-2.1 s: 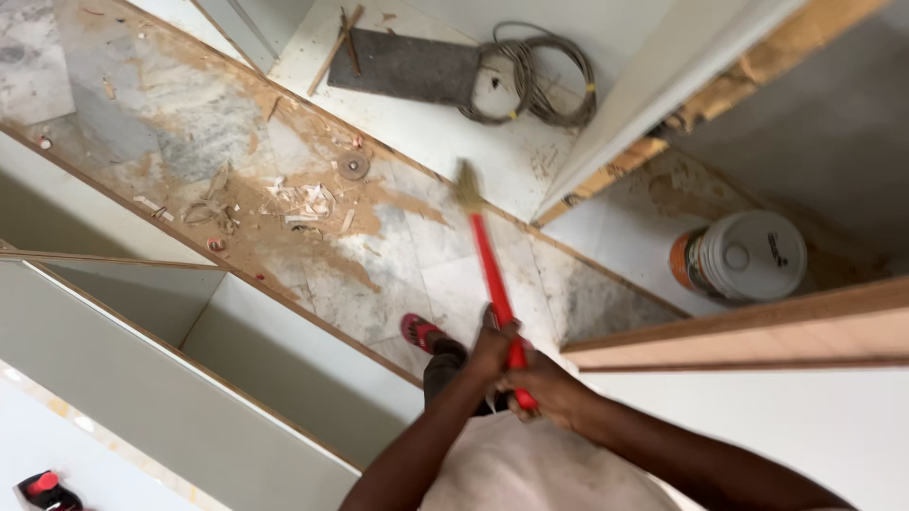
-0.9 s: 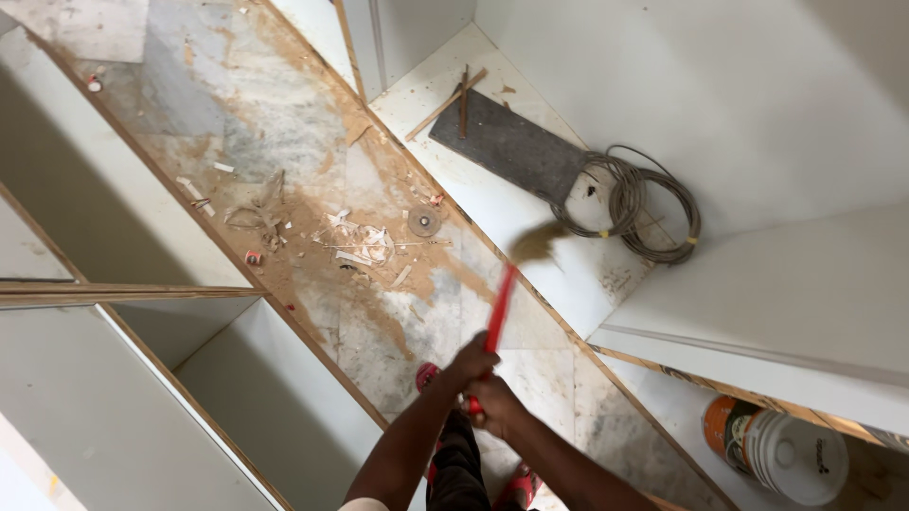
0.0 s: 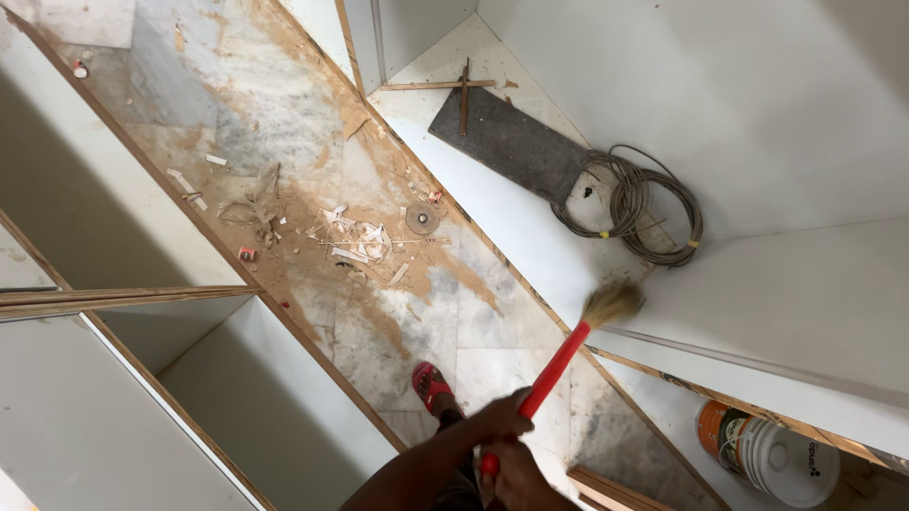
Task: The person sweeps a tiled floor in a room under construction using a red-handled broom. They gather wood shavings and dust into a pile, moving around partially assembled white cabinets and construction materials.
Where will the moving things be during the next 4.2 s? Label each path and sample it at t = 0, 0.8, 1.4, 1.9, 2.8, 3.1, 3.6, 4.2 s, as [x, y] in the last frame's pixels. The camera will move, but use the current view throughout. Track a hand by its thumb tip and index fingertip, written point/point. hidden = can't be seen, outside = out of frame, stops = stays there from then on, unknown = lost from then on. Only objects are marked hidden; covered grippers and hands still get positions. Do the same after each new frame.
red-handled grass broom: [552, 372] [426, 291] [449, 349] [401, 290] [386, 249] [399, 269] [434, 353] [380, 239]
round abrasive disc: [422, 219] [422, 219] [422, 219] [275, 96] [255, 76] stops
pile of wood shavings and sawdust: [355, 238] [355, 238] [355, 238] [331, 239] [331, 231] [329, 232] stops
left hand: [532, 427]/[531, 383] [471, 352]/[436, 330] [456, 385]/[446, 377] [453, 349]/[438, 345] [403, 284]/[394, 276] [467, 326]/[463, 329] [451, 388]/[444, 399] [481, 299]/[478, 299]
right hand: [484, 448]/[484, 443] [471, 408]/[466, 398] [426, 424]/[425, 428] [462, 412]/[459, 399] [390, 319]/[393, 327] [470, 370]/[481, 378] [424, 424]/[430, 431] [469, 334]/[480, 317]

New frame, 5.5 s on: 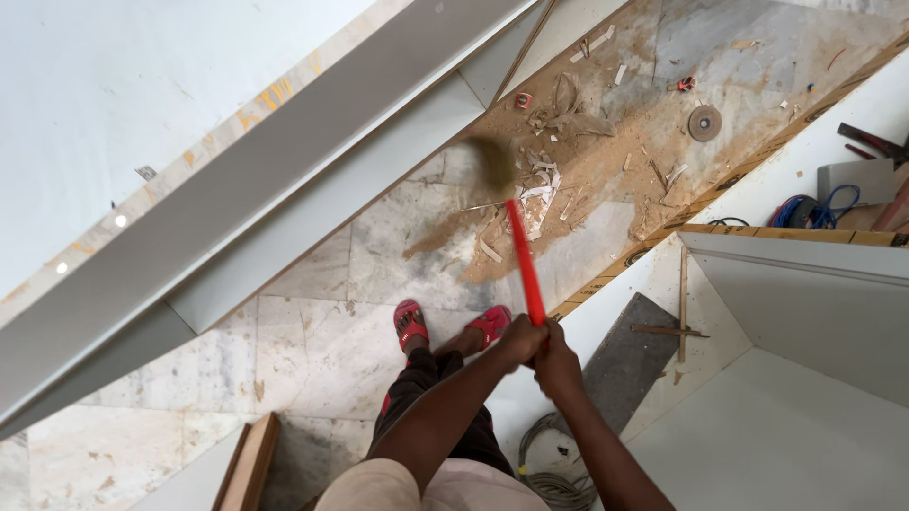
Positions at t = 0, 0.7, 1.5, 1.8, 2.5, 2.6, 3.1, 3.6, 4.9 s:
red-handled grass broom: [521, 251] [392, 178] [415, 212] [487, 297] [507, 302] [543, 301] [483, 190] [439, 311] [416, 321]
pile of wood shavings and sawdust: [543, 192] [535, 196] [535, 196] [534, 203] [542, 211] [538, 214] [529, 202] stops
left hand: [548, 327]/[543, 330] [399, 223]/[393, 204] [430, 280]/[409, 250] [484, 382]/[485, 348] [502, 385]/[496, 368] [516, 399]/[509, 378] [413, 394]/[401, 364] [444, 395]/[435, 387] [464, 405]/[462, 406]
right hand: [541, 348]/[548, 324] [397, 230]/[392, 233] [421, 290]/[414, 296] [468, 402]/[470, 397] [473, 405]/[475, 402] [475, 419]/[486, 404] [362, 416]/[369, 395] [412, 436]/[418, 414] [433, 456]/[444, 435]

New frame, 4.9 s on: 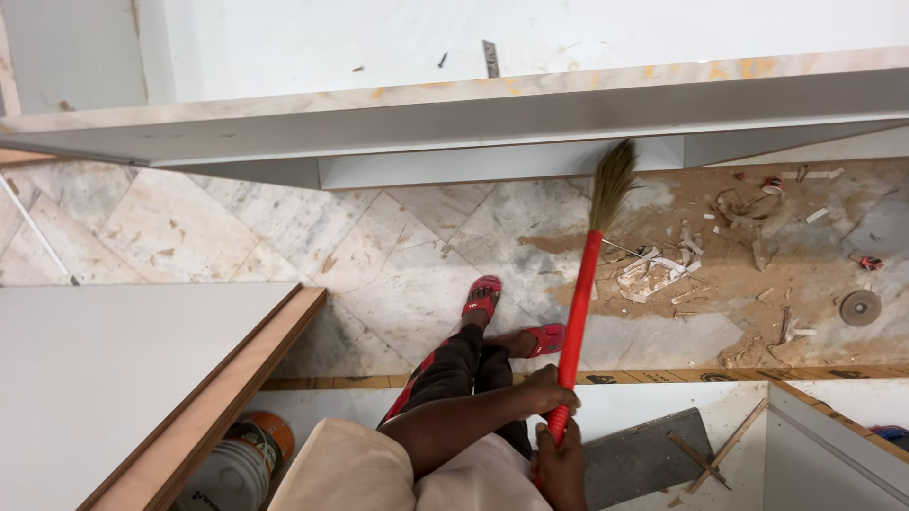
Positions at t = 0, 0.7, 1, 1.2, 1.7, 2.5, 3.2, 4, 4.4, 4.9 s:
red-handled grass broom: [579, 308] [387, 233] [405, 312] [420, 336] [514, 291] [534, 337] [770, 317] [640, 373] [831, 350] [780, 408]
pile of wood shavings and sawdust: [660, 268] [660, 268] [660, 268] [660, 268] [660, 268] [660, 268] [685, 280] [767, 287] [822, 308] outside
small red and white container: [773, 186] [773, 186] [773, 186] [773, 186] [773, 186] [773, 186] [773, 186] outside outside outside
left hand: [574, 401]/[566, 401] [428, 278]/[428, 291] [465, 311]/[480, 320] [489, 344]/[502, 352] [543, 353]/[531, 351] [569, 432]/[567, 451] [748, 383]/[737, 394] [672, 478]/[666, 497] [802, 432]/[782, 444] outside
right hand: [537, 425]/[547, 414] [426, 315]/[427, 288] [482, 347]/[472, 326] [505, 379]/[486, 349] [530, 377]/[535, 362] [581, 467]/[582, 440] [765, 415]/[777, 395] outside/[697, 488] [842, 461]/[843, 447] outside

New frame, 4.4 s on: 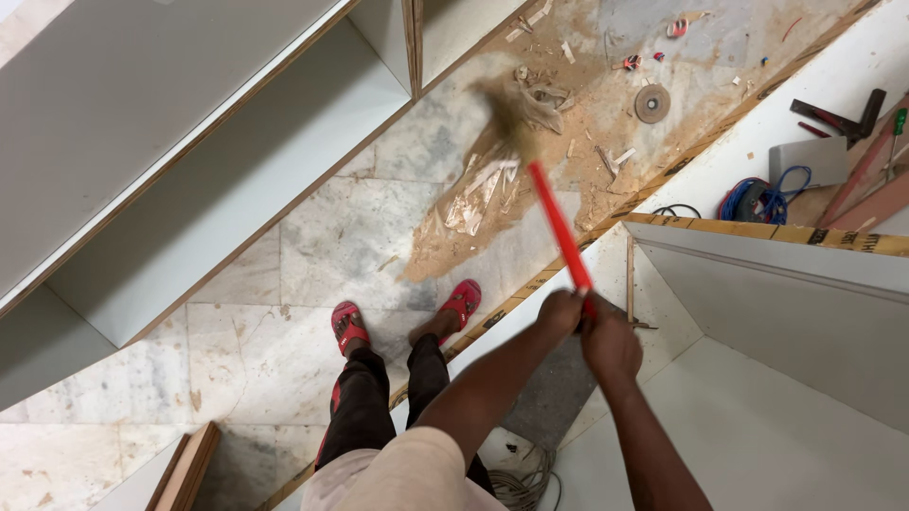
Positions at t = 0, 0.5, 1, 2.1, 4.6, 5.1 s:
red-handled grass broom: [548, 206] [534, 294] [509, 308] [497, 364] hidden hidden
pile of wood shavings and sawdust: [483, 189] [564, 138] [615, 135] stops
left hand: [585, 290]/[583, 309] [606, 406]/[609, 417] [570, 374]/[576, 381] [567, 415]/[580, 435] unknown
right hand: [588, 315]/[591, 297] [613, 446]/[617, 407] [588, 400]/[579, 374] [599, 450]/[580, 423] unknown

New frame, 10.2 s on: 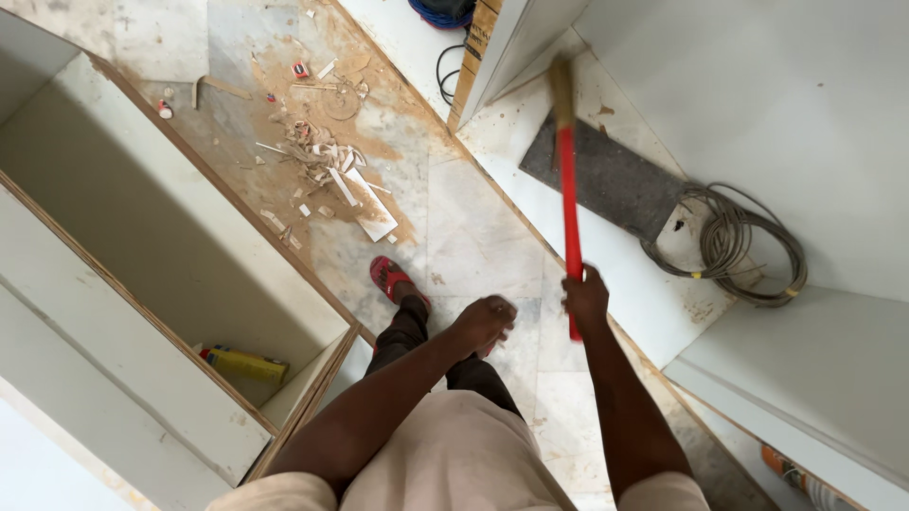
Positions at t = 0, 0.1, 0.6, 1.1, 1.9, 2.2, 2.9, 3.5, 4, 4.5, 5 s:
red-handled grass broom: [570, 199] [590, 168] [498, 260] [519, 337] [324, 184] [300, 180] [253, 230] [238, 176] [311, 259] [195, 148] [349, 227]
pile of wood shavings and sawdust: [322, 153] [322, 153] [322, 153] [322, 153] [322, 153] [232, 135] [245, 133] [108, 65] [82, 52] [74, 37] [71, 39]
white rectangular laminate offcut: [368, 206] [368, 206] [368, 206] [368, 206] [368, 206] [368, 206] [273, 160] [64, 6] stops
left hand: [515, 311]/[516, 316] [527, 302]/[529, 306] [506, 338]/[507, 341] [516, 362]/[510, 375] [338, 222]/[342, 215] [372, 228]/[380, 239] [281, 247]/[291, 259] [316, 218]/[318, 235] [340, 265]/[341, 280] [250, 181]/[258, 195] [379, 274]/[385, 276]
right hand: [563, 283]/[575, 268] [567, 263]/[580, 248] [531, 341]/[538, 315] [532, 421]/[537, 401] [324, 240]/[326, 228] [331, 259]/[337, 248] [253, 273]/[254, 273] [268, 245]/[275, 241] [301, 284]/[304, 290] [238, 211]/[241, 213] [342, 295]/[346, 297]

